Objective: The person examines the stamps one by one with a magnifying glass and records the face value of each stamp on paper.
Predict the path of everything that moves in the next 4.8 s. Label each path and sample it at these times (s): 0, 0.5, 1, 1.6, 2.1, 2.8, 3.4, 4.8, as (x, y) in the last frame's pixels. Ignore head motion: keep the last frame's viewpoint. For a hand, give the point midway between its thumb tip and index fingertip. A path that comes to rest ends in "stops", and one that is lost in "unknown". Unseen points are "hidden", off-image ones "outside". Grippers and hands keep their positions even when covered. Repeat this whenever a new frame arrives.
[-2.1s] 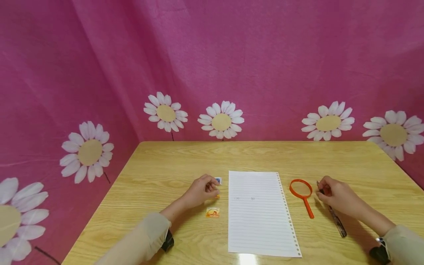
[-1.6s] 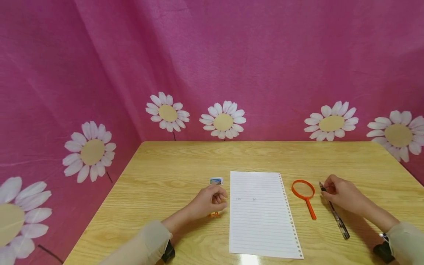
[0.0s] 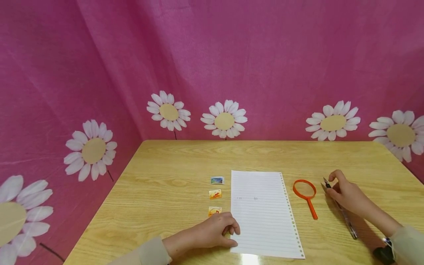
black pen: (341, 209) (344, 208) (345, 210) (333, 178) (342, 184) (325, 191) (305, 190) (296, 188)
right hand: (325, 183) (328, 185) (332, 189) (315, 182) (308, 182) (296, 191) (282, 193) (275, 194)

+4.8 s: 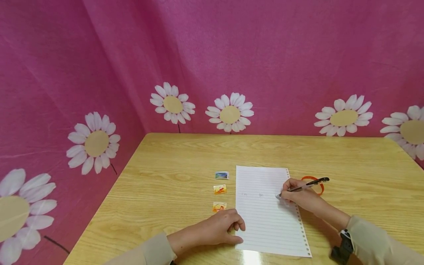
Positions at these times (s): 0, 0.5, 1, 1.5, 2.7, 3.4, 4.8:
black pen: (304, 186) (304, 186) (308, 187) (307, 188) (309, 188) (310, 191) (313, 192)

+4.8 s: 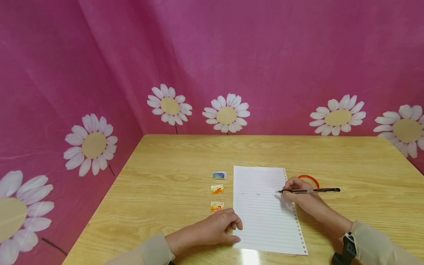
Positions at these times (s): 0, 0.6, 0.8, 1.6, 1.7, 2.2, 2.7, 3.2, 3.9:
black pen: (309, 191) (316, 192) (319, 193) (345, 193) (349, 192) (360, 192) (362, 189) (361, 191) hidden
right hand: (283, 189) (289, 188) (292, 187) (313, 184) (317, 184) (328, 181) (329, 179) (335, 177) unknown

